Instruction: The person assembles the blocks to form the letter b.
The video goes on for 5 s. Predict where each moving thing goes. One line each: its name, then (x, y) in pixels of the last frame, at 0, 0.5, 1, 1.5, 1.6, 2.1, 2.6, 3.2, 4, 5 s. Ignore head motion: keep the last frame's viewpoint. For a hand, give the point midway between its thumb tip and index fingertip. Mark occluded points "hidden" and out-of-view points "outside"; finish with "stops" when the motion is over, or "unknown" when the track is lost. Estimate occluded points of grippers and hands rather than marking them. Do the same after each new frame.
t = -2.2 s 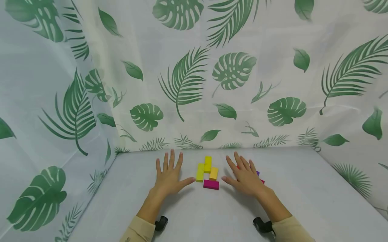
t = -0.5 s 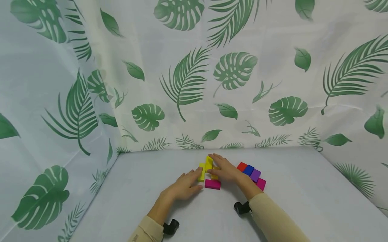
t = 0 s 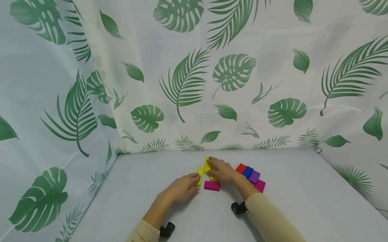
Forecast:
yellow block: (199, 176) (194, 182) (192, 190) (192, 194) (192, 193) (192, 197) (193, 201) (195, 208) (197, 212) (198, 209)
yellow block: (207, 165) (204, 166) (202, 169) (200, 172) (200, 172) (200, 173) (200, 173) (198, 178) (199, 183) (198, 184)
left hand: (206, 182) (199, 186) (199, 197) (200, 199) (200, 198) (200, 199) (200, 203) (202, 209) (204, 213) (205, 211)
right hand: (213, 166) (210, 167) (208, 170) (207, 173) (207, 173) (206, 173) (206, 174) (205, 179) (205, 182) (204, 184)

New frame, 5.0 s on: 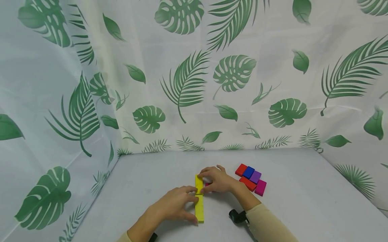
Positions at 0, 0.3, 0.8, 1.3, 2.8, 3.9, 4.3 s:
right hand: (205, 184) (205, 184) (205, 184) (210, 176) (215, 184) (217, 183) (216, 180)

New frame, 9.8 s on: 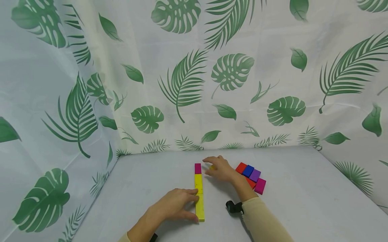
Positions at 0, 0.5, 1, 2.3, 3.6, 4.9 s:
light orange-yellow block: (213, 169) (213, 169) (215, 170) (207, 163) (202, 159) (198, 158)
right hand: (210, 166) (216, 169) (219, 172) (213, 163) (210, 160) (206, 161)

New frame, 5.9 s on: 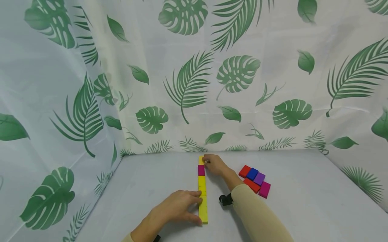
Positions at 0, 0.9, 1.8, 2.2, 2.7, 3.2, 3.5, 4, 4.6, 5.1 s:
right hand: (209, 162) (209, 161) (208, 162) (207, 162) (208, 162) (209, 162) (210, 168) (217, 169) (227, 166) (241, 163)

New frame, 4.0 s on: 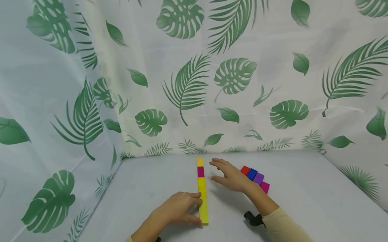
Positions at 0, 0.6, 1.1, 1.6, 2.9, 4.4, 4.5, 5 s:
red block: (245, 170) (245, 170) (245, 170) (245, 170) (243, 172) (233, 176) (232, 176) (230, 179)
right hand: (216, 170) (226, 166) (240, 163) (245, 166) (248, 170) (238, 177) (238, 177) (235, 179)

